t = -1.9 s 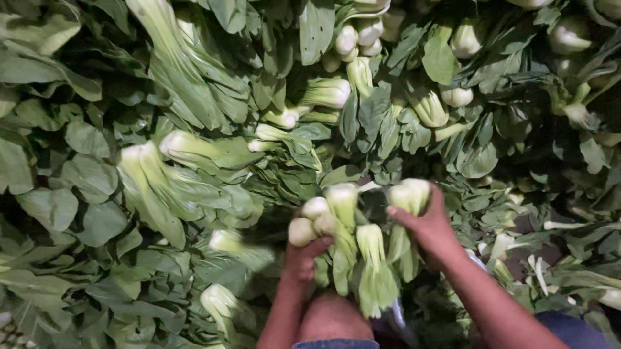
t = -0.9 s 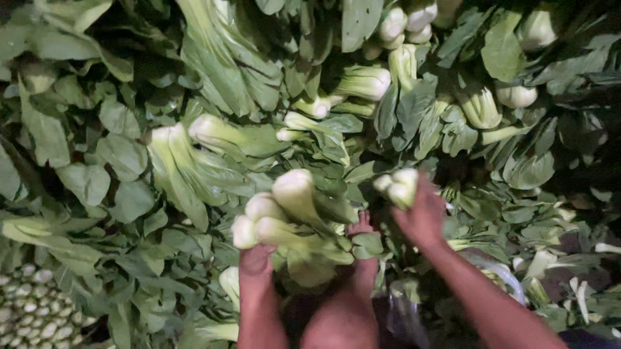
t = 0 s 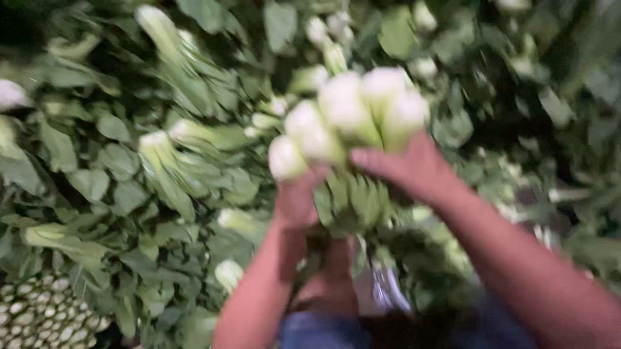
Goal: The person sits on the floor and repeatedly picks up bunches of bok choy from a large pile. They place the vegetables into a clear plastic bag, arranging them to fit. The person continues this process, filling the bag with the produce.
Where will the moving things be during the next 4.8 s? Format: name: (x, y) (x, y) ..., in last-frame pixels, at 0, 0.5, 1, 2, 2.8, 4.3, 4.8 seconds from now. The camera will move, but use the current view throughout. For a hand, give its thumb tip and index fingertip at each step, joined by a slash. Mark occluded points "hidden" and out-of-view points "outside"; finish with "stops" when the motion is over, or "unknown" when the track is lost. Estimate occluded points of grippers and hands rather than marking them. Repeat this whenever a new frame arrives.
large bunch of bok choy: (351, 136) (486, 210) (546, 277) (522, 274) (421, 265) (426, 261) (425, 258)
clear plastic bag: (427, 271) (427, 271) (425, 257) (423, 238) (441, 245) (455, 250) (455, 249)
left hand: (326, 168)/(320, 139) (452, 226)/(448, 197) (477, 306)/(475, 239) (405, 232)/(398, 232) (377, 253)/(375, 249) (397, 227)/(401, 226) (393, 222)/(399, 216)
right hand: (354, 160)/(356, 115) (461, 270)/(462, 209) (515, 305)/(538, 269) (518, 325)/(562, 259) (435, 290)/(421, 244) (426, 276)/(408, 235) (418, 263)/(402, 222)

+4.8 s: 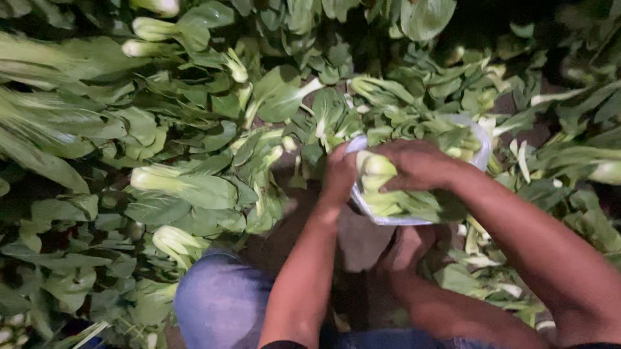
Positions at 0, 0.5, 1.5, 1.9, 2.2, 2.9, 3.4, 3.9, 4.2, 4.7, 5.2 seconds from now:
clear plastic bag: (422, 170) (422, 169) (448, 154) (461, 142) (450, 142) (496, 151) (440, 169) (416, 186) (359, 207) (451, 186) (509, 200)
left hand: (354, 148)/(360, 141) (353, 155)/(357, 147) (360, 143)/(359, 136) (358, 143)/(359, 137) (363, 147)/(362, 140) (366, 144)/(362, 136) (343, 193)/(344, 186) (379, 204)/(369, 197) (395, 189)/(378, 176) (365, 146)/(357, 134) (375, 161)/(376, 149)
right hand: (381, 193)/(363, 148) (381, 195)/(376, 146) (373, 167)/(369, 147) (374, 163)/(368, 143) (374, 166)/(366, 153) (371, 155)/(371, 142) (395, 213)/(359, 193) (390, 217)/(382, 195) (397, 218)/(391, 186) (372, 184)/(367, 156) (367, 186)/(367, 159)

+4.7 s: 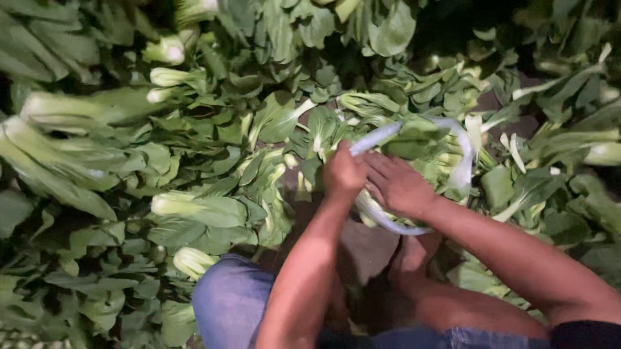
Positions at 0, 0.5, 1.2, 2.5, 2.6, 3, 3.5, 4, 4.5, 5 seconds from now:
clear plastic bag: (412, 174) (439, 174) (368, 200) (368, 200) (368, 200) (368, 200) (368, 200) (410, 172) (408, 173) (406, 167)
pair of bok choy heads: hidden hidden hidden (225, 194) (217, 192) (221, 129) (485, 87) (386, 183) (371, 185) (389, 205)
left hand: (361, 156)/(352, 146) (370, 168)/(369, 156) (334, 191)/(329, 184) (220, 182)/(199, 173) (211, 184)/(192, 170) (228, 132)/(189, 101) (401, 152)/(364, 84) (348, 156)/(352, 146) (353, 160)/(353, 154) (354, 163)/(357, 151)
right hand: (369, 190)/(361, 164) (367, 193)/(364, 168) outside outside outside (241, 126)/(224, 77) (472, 147)/(559, 32) (394, 183)/(375, 143) (364, 185)/(373, 144) (363, 183)/(363, 154)

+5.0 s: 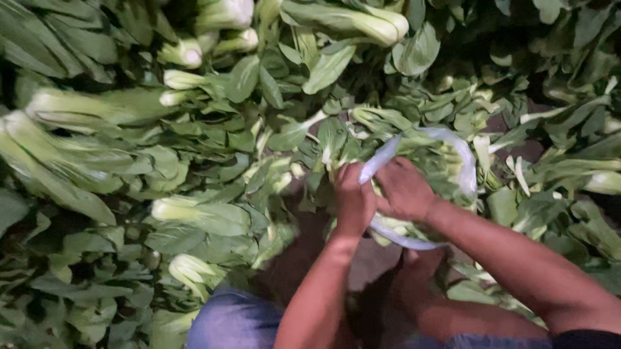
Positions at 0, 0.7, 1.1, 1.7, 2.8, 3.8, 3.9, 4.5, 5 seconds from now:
clear plastic bag: (419, 187) (416, 183) (441, 184) (436, 180) (454, 184) (430, 181) stops
bunch of long bok choy heads: (354, 21) (354, 21) (354, 21) (354, 21) (354, 21) (300, 188) (277, 193) (279, 202) (251, 226)
left hand: (361, 177)/(364, 165) (369, 171)/(367, 163) (400, 167)/(400, 150) (397, 118)/(391, 111) (371, 187)/(366, 180) (310, 185)/(275, 152) (289, 182)/(252, 158) (263, 206)/(235, 165) (229, 246)/(226, 199)
right hand: (368, 198)/(369, 169) (373, 175)/(377, 169) (389, 167)/(398, 165) (461, 137)/(464, 128) (384, 179)/(387, 168) (303, 137)/(278, 90) (280, 30)/outside (270, 196)/(251, 157) (281, 14)/(278, 2)

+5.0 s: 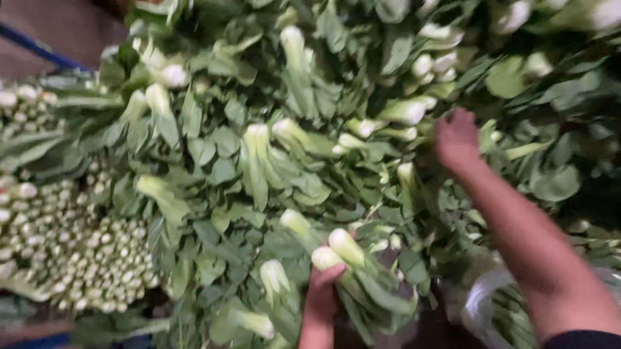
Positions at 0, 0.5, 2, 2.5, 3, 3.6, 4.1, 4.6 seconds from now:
clear plastic bag: (519, 305) (519, 305) (519, 305) (519, 305) (545, 327) (554, 338) (546, 335) (546, 337)
bunch of long bok choy heads: (354, 269) (348, 240) (489, 301) (614, 323) (483, 324) (472, 342) (468, 344) (474, 344)
left hand: (339, 271)/(347, 238) (351, 243)/(331, 207) (467, 306)/(466, 254) outside/(610, 248) (440, 311)/(441, 294) (451, 340)/(444, 307) (447, 339)/(439, 304) (446, 341)/(439, 305)
right hand: (439, 132)/(440, 124) (452, 207)/(448, 168) (538, 341)/(541, 293) outside outside/(489, 299) outside/(479, 321) outside/(459, 314) outside/(468, 330)

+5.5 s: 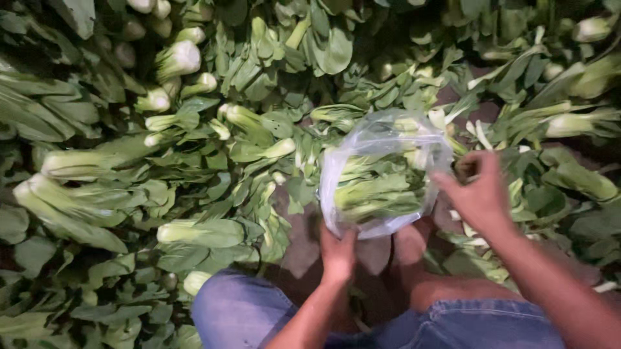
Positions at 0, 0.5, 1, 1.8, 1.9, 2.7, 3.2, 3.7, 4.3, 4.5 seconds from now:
clear plastic bag: (383, 174) (400, 181) (384, 206) (311, 232) (296, 237) stops
small bunch of bok choy: (272, 150) (272, 150) (272, 150) (263, 154) (263, 157) (245, 182) (235, 195) (230, 190) (222, 207) (220, 209)
left hand: (355, 227)/(339, 210) (340, 222)/(331, 208) (306, 224)/(307, 218) (313, 249)/(309, 216) (291, 224)/(275, 192) (248, 193)/(234, 165) (222, 206)/(214, 174) (232, 197)/(217, 171) (221, 220)/(204, 186) (217, 220)/(203, 183)
right hand: (427, 179)/(449, 166) (470, 187)/(487, 135) (440, 182)/(438, 175) (289, 153)/(275, 141) (293, 168)/(282, 149) (265, 172)/(248, 149) (330, 115)/(327, 102) (237, 194)/(233, 177) (371, 157)/(366, 147) (389, 206)/(380, 183)

